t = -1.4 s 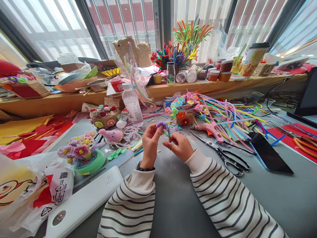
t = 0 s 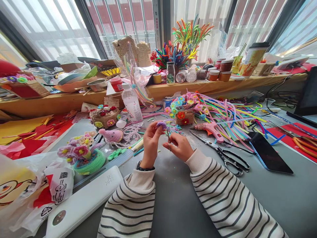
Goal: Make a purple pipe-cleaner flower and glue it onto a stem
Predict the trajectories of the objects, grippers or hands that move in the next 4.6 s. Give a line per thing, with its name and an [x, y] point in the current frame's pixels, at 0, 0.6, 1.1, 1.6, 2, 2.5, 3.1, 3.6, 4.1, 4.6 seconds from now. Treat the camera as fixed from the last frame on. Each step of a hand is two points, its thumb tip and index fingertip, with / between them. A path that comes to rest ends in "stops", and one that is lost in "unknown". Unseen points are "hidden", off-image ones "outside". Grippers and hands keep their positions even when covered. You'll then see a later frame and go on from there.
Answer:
right hand: [162, 144]/[172, 146] [165, 138]/[176, 143] [163, 141]/[173, 145] [163, 143]/[173, 145] [164, 141]/[175, 145] [163, 143]/[172, 145] [164, 141]/[174, 145] [161, 145]/[172, 146] [168, 137]/[176, 143] [162, 144]/[171, 146]

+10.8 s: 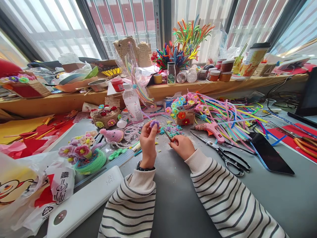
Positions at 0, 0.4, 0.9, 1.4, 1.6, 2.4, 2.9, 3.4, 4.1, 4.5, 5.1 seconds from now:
purple pipe-cleaner flower: [154, 124] [155, 125] [168, 131] [171, 131] [171, 131] [170, 133] [171, 131] [171, 129] [172, 130] stops
small silver scissors: [169, 138] [166, 144] [171, 144] stops
left hand: [157, 125]/[154, 122] [158, 126]/[156, 122] [170, 133]/[169, 131] [172, 134]/[172, 131] [173, 135]/[172, 131] [169, 136]/[170, 131] [170, 133]/[172, 130] [171, 133]/[171, 128] [170, 134]/[172, 128] stops
right hand: [170, 143]/[171, 144] [171, 143]/[170, 142] [173, 133]/[171, 133] [175, 132]/[173, 133] [175, 133]/[174, 135] [173, 134]/[171, 135] [174, 133]/[172, 131] [175, 132]/[173, 131] [176, 133]/[172, 130] [175, 134]/[172, 132] [176, 134]/[173, 134]

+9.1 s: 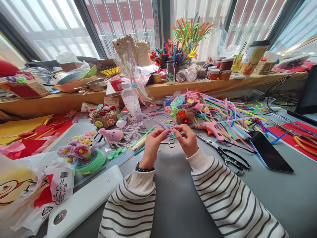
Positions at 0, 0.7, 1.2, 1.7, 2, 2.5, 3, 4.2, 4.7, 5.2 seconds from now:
purple pipe-cleaner flower: [168, 131] [173, 140] [176, 137] [181, 133] [182, 133] [181, 133] [182, 131] [171, 154] stops
short yellow pipe-cleaner piece: hidden [154, 143] [154, 143] [154, 143] [154, 143] [154, 143] [154, 143] [166, 137] [166, 133] [172, 122]
left hand: [169, 132]/[169, 132] [175, 136]/[179, 141] [177, 137]/[178, 144] [180, 138]/[178, 148] [180, 139]/[178, 149] [180, 139]/[181, 148] [178, 137]/[179, 144] [165, 138]/[163, 134] [165, 133]/[162, 131] [171, 126]/[172, 123]
right hand: [174, 131]/[171, 130] [175, 129]/[174, 132] [176, 128]/[176, 131] [182, 127]/[183, 133] [183, 126]/[183, 131] [183, 124]/[181, 130] [182, 124]/[180, 130] [164, 141]/[164, 133] [169, 131]/[168, 132] [173, 123]/[172, 125]

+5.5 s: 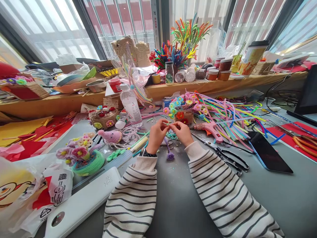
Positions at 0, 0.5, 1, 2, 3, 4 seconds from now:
left hand: [169, 128]/[169, 124] [164, 128]/[161, 125] [169, 129]/[167, 126] [171, 130]/[172, 126] [168, 126]/[171, 125] [167, 127]/[167, 130]
right hand: [170, 125]/[170, 127] [177, 121]/[177, 125] [169, 127]/[169, 129] [171, 125]/[170, 130] [171, 125]/[171, 128] [173, 126]/[174, 130]

